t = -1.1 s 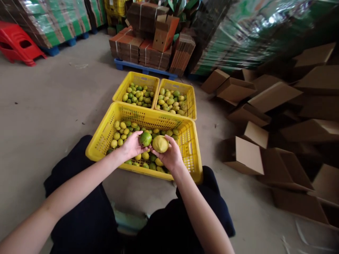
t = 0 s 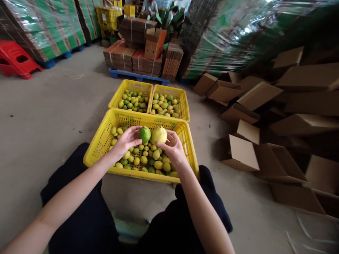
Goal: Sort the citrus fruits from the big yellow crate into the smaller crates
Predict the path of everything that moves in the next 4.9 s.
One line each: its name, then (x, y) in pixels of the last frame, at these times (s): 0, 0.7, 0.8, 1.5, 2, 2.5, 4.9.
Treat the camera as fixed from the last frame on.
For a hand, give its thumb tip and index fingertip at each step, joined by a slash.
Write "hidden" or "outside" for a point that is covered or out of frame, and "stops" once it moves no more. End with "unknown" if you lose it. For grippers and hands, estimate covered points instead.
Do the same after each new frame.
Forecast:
green lemon: (144, 134) (138, 134) (139, 138) (140, 136) (143, 140) (138, 139) hidden
large round yellow lemon: (159, 136) (153, 138) (155, 142) (155, 140) (160, 147) (164, 140) hidden
left hand: (143, 141)/(141, 128) (145, 139)/(142, 131) (146, 140)/(143, 134) (138, 133)/(138, 131) (144, 136)/(146, 137) (142, 136)/(144, 137) (128, 159)/(127, 163)
right hand: (157, 143)/(165, 133) (152, 140)/(154, 137) (149, 143)/(152, 137) (160, 136)/(156, 135) (162, 136)/(156, 139) (170, 132)/(165, 133) unknown

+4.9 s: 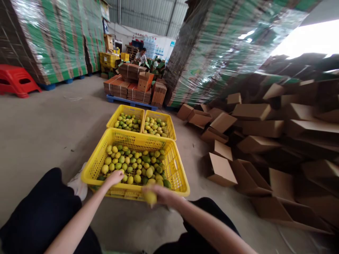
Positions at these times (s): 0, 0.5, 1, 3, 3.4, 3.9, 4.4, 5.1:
large light green lemon: hidden hidden hidden (165, 166) (162, 168) (165, 159) (158, 147) (157, 152)
dark green lime: hidden hidden hidden hidden (137, 157) (148, 151) (143, 148) (145, 150)

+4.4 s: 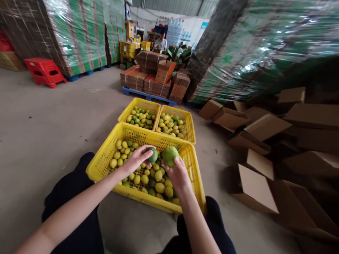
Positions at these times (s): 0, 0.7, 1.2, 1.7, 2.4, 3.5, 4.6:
large light green lemon: (170, 156) (168, 163) (168, 163) (163, 169) (163, 166) (170, 171) (159, 167)
dark green lime: (151, 155) (154, 158) (153, 160) (154, 161) (146, 156) (140, 156) (139, 157)
left hand: (154, 152)/(156, 149) (156, 168)/(155, 152) (156, 163)/(153, 156) (156, 155)/(152, 160) (147, 145)/(151, 151) (142, 144)/(143, 150) (141, 149)/(145, 147)
right hand: (173, 158)/(173, 155) (163, 166)/(168, 156) (162, 166)/(166, 156) (166, 158)/(163, 161) (170, 160)/(162, 159) (173, 160)/(166, 160) (164, 158)/(160, 155)

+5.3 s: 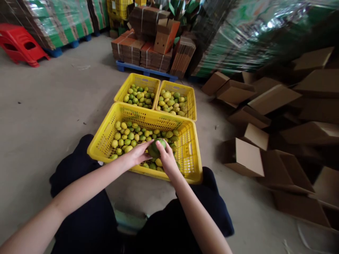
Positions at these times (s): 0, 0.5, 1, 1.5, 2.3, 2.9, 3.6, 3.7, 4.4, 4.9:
large light green lemon: (160, 146) (154, 137) (154, 136) (152, 137) (144, 134) (145, 144) stops
dark green lime: (153, 150) (171, 140) (169, 138) (168, 138) (167, 141) (160, 147) (161, 145) (161, 145) (159, 147) (163, 146)
left hand: (153, 140)/(156, 141) (158, 142)/(156, 134) (156, 148)/(156, 129) (149, 144)/(152, 125) (143, 126)/(148, 127) (141, 130)/(147, 133) (140, 133)/(146, 134) (142, 129)/(146, 132) (146, 131)/(146, 134) (142, 133)/(147, 133)
right hand: (155, 141)/(154, 141) (163, 140)/(168, 132) (164, 141)/(170, 131) (163, 142)/(172, 133) (175, 134)/(163, 135) (166, 133)/(157, 141) (161, 135)/(160, 139) (162, 135)/(161, 139) (158, 139)/(159, 142) (163, 139)/(163, 140)

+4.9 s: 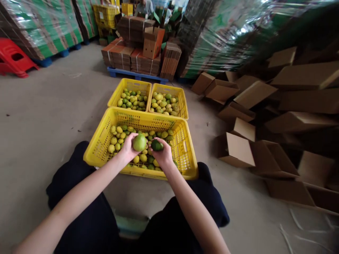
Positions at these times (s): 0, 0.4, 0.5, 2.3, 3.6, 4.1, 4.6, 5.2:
large light green lemon: (139, 143) (140, 147) (139, 147) (132, 136) (131, 148) hidden hidden hidden
dark green lime: (157, 145) (159, 152) (160, 152) hidden hidden hidden hidden hidden
left hand: (137, 134)/(141, 135) (142, 133)/(145, 138) (142, 133)/(144, 138) (126, 125)/(131, 126) (137, 140)/(137, 138) (133, 151)/(131, 152) (124, 160)/(124, 164) (122, 151)/(122, 156)
right hand: (157, 139)/(157, 140) (161, 138)/(160, 146) (163, 137)/(161, 145) unknown

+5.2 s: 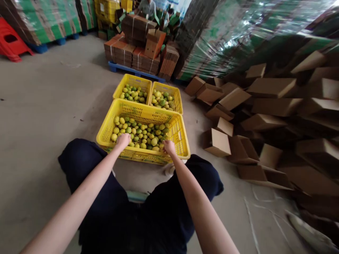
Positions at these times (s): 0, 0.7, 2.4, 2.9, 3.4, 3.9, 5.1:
large pale yellow-green lemon: hidden (156, 142) (126, 121) (131, 120) (157, 99) (154, 107) (156, 109)
small yellow lemon: hidden hidden (144, 147) (145, 133) (177, 110) (169, 109) (169, 109)
left hand: (131, 136)/(131, 140) (133, 136)/(132, 135) (123, 114)/(127, 115) (128, 115)/(132, 115) (164, 106)/(155, 95) (159, 113)/(155, 101) (155, 103)/(156, 105)
right hand: (160, 143)/(162, 144) (152, 142)/(155, 140) (143, 143)/(145, 141) (144, 135)/(146, 133) (172, 116)/(179, 108) (165, 113)/(170, 106) (166, 110)/(168, 105)

